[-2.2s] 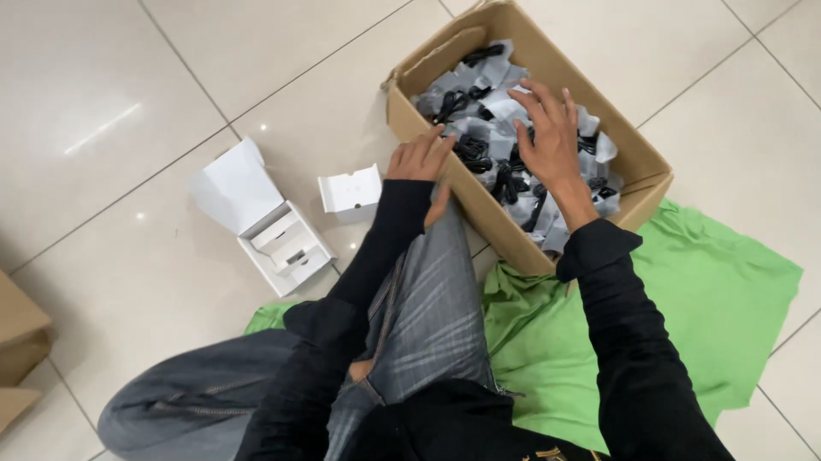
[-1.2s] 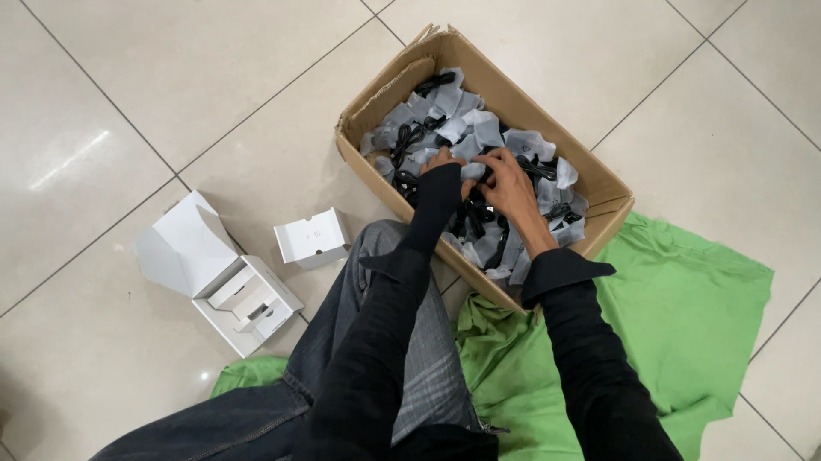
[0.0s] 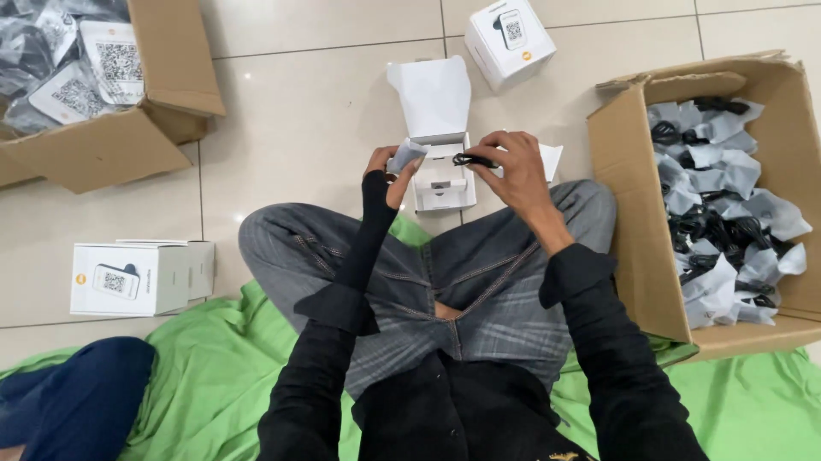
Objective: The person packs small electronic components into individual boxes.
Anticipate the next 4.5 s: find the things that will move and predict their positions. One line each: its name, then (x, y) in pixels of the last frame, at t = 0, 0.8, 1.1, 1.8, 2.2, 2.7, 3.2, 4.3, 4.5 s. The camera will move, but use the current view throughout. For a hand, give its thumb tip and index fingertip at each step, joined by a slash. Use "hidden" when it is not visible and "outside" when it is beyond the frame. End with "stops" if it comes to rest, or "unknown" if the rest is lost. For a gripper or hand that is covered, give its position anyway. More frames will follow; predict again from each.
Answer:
white product box: (440, 164) (440, 164) (440, 164) (440, 162) (439, 164) (442, 167) (445, 167) (438, 185) (438, 185)
white cardboard insert: (549, 163) (549, 163) (549, 163) (549, 163) (549, 163) (549, 163) (526, 164) (455, 152) (436, 159)
plastic-wrapped adapter: (407, 156) (413, 160) (429, 160) (451, 180) (443, 166) (446, 166) (444, 166) hidden hidden
coiled black cable: (473, 160) (442, 171) hidden hidden hidden hidden hidden hidden hidden
left hand: (416, 162)/(405, 154) (407, 161)/(405, 156) (418, 165)/(414, 154) (412, 160)/(418, 125) (440, 195)/(435, 134) (431, 180)/(438, 135) (438, 182)/(440, 135) (421, 172)/(412, 120) (409, 180)/(399, 129)
right hand: (474, 165)/(474, 151) (435, 183)/(443, 147) (431, 186)/(442, 146) (447, 194)/(449, 168) (446, 182)/(446, 158) (446, 179)/(446, 159) (535, 183)/(550, 129) (489, 171)/(486, 115) (467, 177)/(457, 126)

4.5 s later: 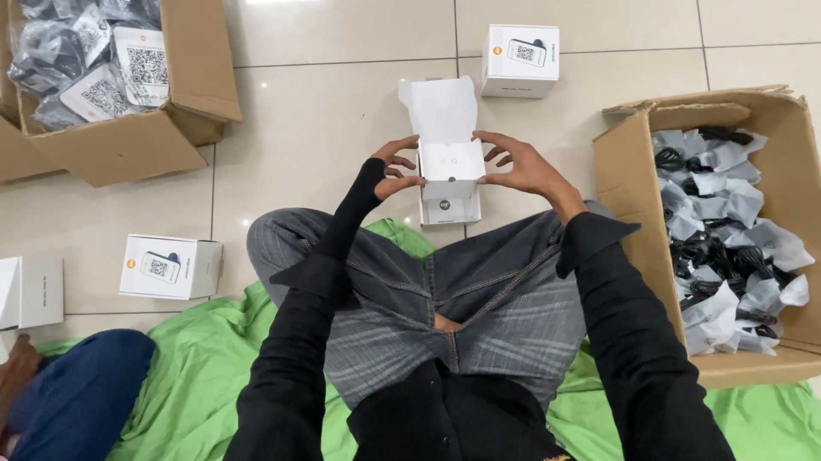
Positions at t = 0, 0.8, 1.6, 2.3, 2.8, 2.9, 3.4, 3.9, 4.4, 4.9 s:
white product box: (449, 186) (449, 183) (449, 148) (450, 172) (448, 172) (449, 168) (448, 172) (449, 174) (447, 167) (450, 159)
left hand: (424, 184)/(416, 135) (430, 189)/(416, 152) (394, 105)/(415, 101) (429, 147)/(425, 131) (432, 169)/(402, 143) (432, 165)/(403, 140) (427, 209)/(415, 190) (427, 212)/(414, 186) (437, 213)/(433, 136) (434, 200)/(430, 139)
right hand: (481, 184)/(473, 134) (467, 172)/(475, 141) (505, 104)/(479, 117) (477, 147)/(478, 130) (467, 167)/(484, 138) (470, 162)/(486, 137) (473, 209)/(481, 184) (473, 214)/(482, 182) (466, 218)/(465, 139) (459, 204)/(473, 138)

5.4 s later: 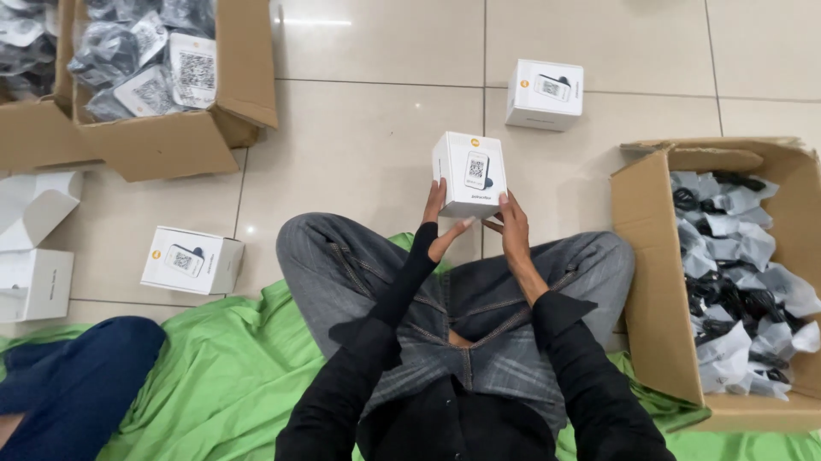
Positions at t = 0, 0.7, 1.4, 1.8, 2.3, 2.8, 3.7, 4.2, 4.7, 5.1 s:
white product box: (470, 175) (157, 279) (153, 274) stops
white product box: (544, 95) (544, 95) (544, 95) (544, 95) (544, 95) (496, 152) (473, 201) (453, 172) (437, 177) (467, 198)
left hand: (468, 225)/(438, 182) (212, 324)/(154, 319) (207, 327)/(134, 343) (334, 217)/(266, 181) (532, 164)/(508, 114) (474, 176)/(448, 141) (449, 218)/(439, 215) (388, 200)/(376, 197) (417, 208)/(414, 202) (445, 218)/(434, 215)
right hand: (503, 197)/(498, 187) (198, 252)/(184, 239) (205, 285)/(165, 263) (420, 167)/(419, 131) (574, 155)/(604, 122) (534, 184)/(562, 152) (504, 224)/(505, 216) (490, 225)/(476, 239) (475, 179)/(485, 161) (491, 220)/(499, 208)

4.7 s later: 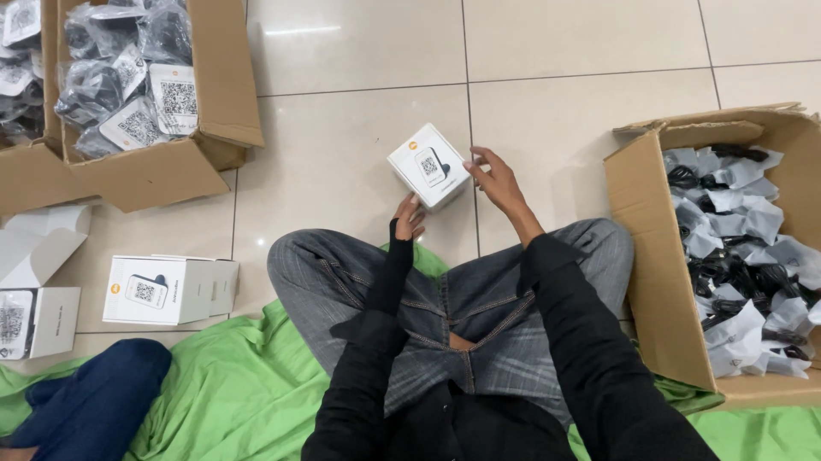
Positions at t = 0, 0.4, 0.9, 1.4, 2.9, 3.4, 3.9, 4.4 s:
white product box: (430, 166) (461, 184) (463, 190) (462, 185) (448, 190) (466, 207) (469, 210) (476, 213)
white cardboard insert: hidden hidden hidden hidden (451, 199) (465, 216) (475, 215) (462, 240)
left hand: (412, 199)/(409, 193) (441, 207)/(430, 204) (442, 213)/(424, 209) (429, 212)/(434, 217) (464, 262)/(473, 231) (445, 237)/(455, 194) (472, 215)/(481, 181) (438, 219)/(437, 183)
right hand: (467, 165)/(476, 146) (487, 204)/(494, 191) (486, 215)/(496, 203) (501, 208)/(494, 223) (482, 210)/(480, 200) (485, 239)/(471, 199) (518, 221)/(514, 189) (492, 267)/(483, 228)

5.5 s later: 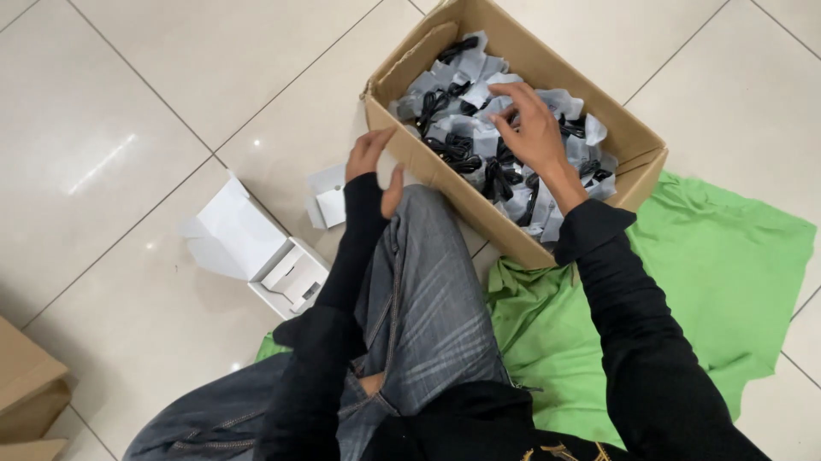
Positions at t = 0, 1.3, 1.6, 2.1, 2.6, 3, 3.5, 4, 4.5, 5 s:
plastic-wrapped adapter: hidden (470, 129) (417, 158) (365, 190) (386, 184) (370, 188) (192, 287) (204, 314) (228, 318) (250, 311)
coiled black cable: hidden hidden hidden hidden (485, 152) (446, 110) (254, 264) (225, 308) stops
left hand: (397, 171)/(393, 127) (470, 142)/(454, 129) (421, 161)/(403, 153) (382, 186)/(366, 181) (406, 177)/(392, 168) (387, 181)/(373, 175) (238, 262)/(229, 262) (241, 301)/(224, 294) (284, 285)/(273, 275) (260, 281)/(249, 257)
right hand: (487, 119)/(486, 92) (512, 149)/(500, 126) (515, 146)/(505, 132) (520, 119)/(519, 113) (503, 147)/(489, 139) (456, 118)/(454, 102) (305, 229)/(304, 215) (284, 283)/(266, 272) (286, 306)/(252, 280) (311, 287)/(289, 270)

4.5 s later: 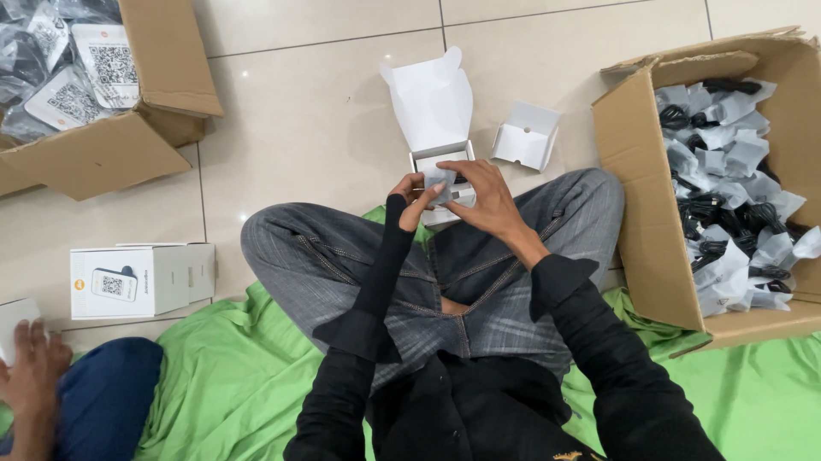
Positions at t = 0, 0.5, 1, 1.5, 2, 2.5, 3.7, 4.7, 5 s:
white cardboard insert: (526, 136) (526, 136) (526, 136) (526, 136) (526, 136) (523, 136) (424, 216) (426, 184) (403, 184)
left hand: (437, 188)/(429, 173) (428, 170)/(434, 143) (448, 208)/(441, 143) (442, 195)/(440, 142) (445, 189)/(437, 144) (456, 194)/(443, 128) (421, 266)/(420, 233) (400, 219)/(404, 212) (362, 186)/(364, 174)
right hand: (445, 207)/(441, 165) (458, 206)/(452, 179) (456, 191)/(451, 166) (454, 190)/(452, 171) (549, 143)/(561, 116) (562, 131)/(561, 108) (457, 240)/(438, 205) (477, 201)/(470, 174) (463, 211)/(466, 155)

